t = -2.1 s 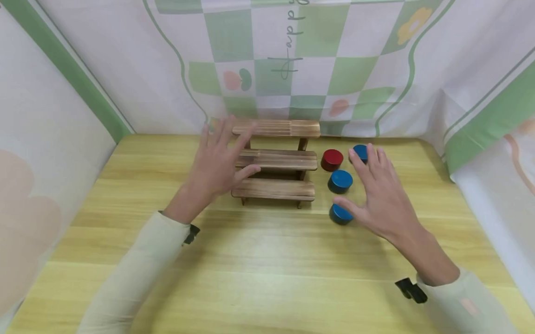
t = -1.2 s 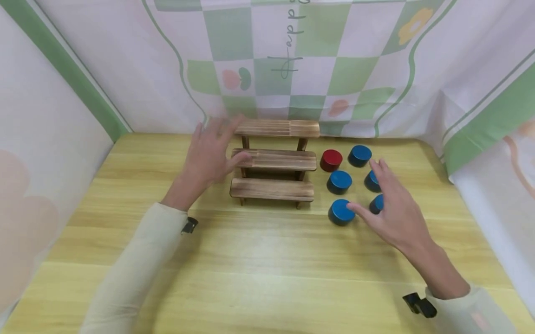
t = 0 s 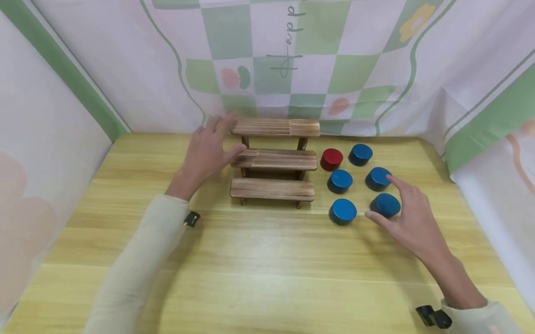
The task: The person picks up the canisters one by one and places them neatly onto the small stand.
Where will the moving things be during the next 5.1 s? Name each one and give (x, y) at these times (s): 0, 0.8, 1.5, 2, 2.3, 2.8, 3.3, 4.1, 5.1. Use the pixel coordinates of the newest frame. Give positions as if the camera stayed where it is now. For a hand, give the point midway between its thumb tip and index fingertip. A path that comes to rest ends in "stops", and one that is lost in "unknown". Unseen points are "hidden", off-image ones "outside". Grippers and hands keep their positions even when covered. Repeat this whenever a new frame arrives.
blue round canister: (385, 205) (385, 205) (385, 205) (384, 205) (384, 205) (383, 205) (371, 199) (344, 174) (303, 152)
right hand: (388, 194) (394, 200) (396, 202) (397, 203) (398, 204) (395, 204) (385, 198) (357, 173) (316, 151)

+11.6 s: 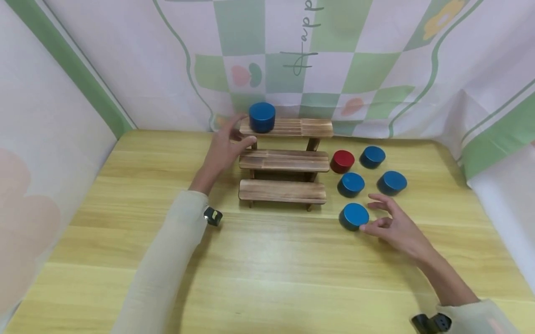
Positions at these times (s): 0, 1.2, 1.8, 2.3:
blue round canister: (354, 217) (346, 217) (342, 213) (339, 204)
right hand: (376, 209) (358, 215) (353, 211) (349, 202)

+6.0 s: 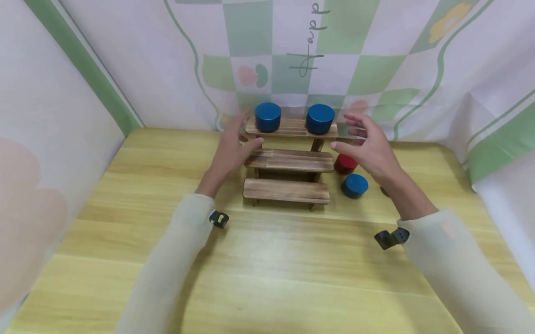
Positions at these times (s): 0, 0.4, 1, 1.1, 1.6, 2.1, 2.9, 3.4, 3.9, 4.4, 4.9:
left hand: (268, 123) (268, 132) (264, 139) (264, 140) (266, 145) (267, 152) stops
right hand: (349, 127) (362, 137) (385, 157) (390, 160) (405, 171) (412, 177) (416, 182) (415, 180) (413, 181) (410, 181) (406, 178)

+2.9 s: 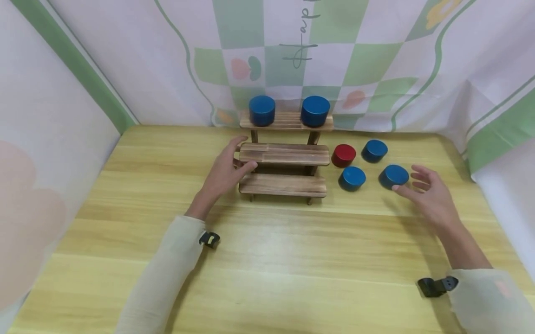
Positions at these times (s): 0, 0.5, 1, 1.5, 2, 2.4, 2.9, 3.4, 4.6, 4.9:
blue round canister: (393, 176) (393, 176) (393, 176) (393, 176) (393, 176) (392, 178) (397, 181) (396, 177) (367, 162) (353, 162)
right hand: (415, 175) (414, 173) (412, 173) (408, 174) (404, 171) (403, 175) (408, 179) (407, 173) (378, 158) (365, 158)

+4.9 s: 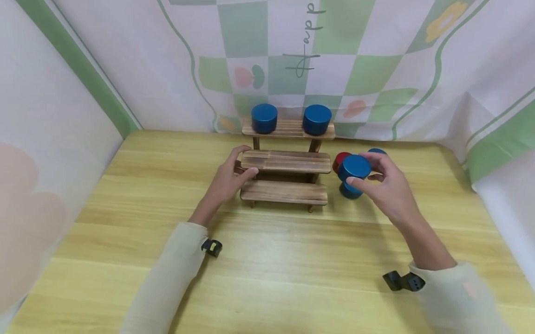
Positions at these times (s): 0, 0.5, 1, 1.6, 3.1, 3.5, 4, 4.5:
blue round canister: (354, 169) (328, 166) (306, 164) (288, 157) (263, 155) stops
right hand: (366, 165) (339, 163) (317, 161) (298, 155) (274, 153) (280, 154) (298, 154) (336, 152)

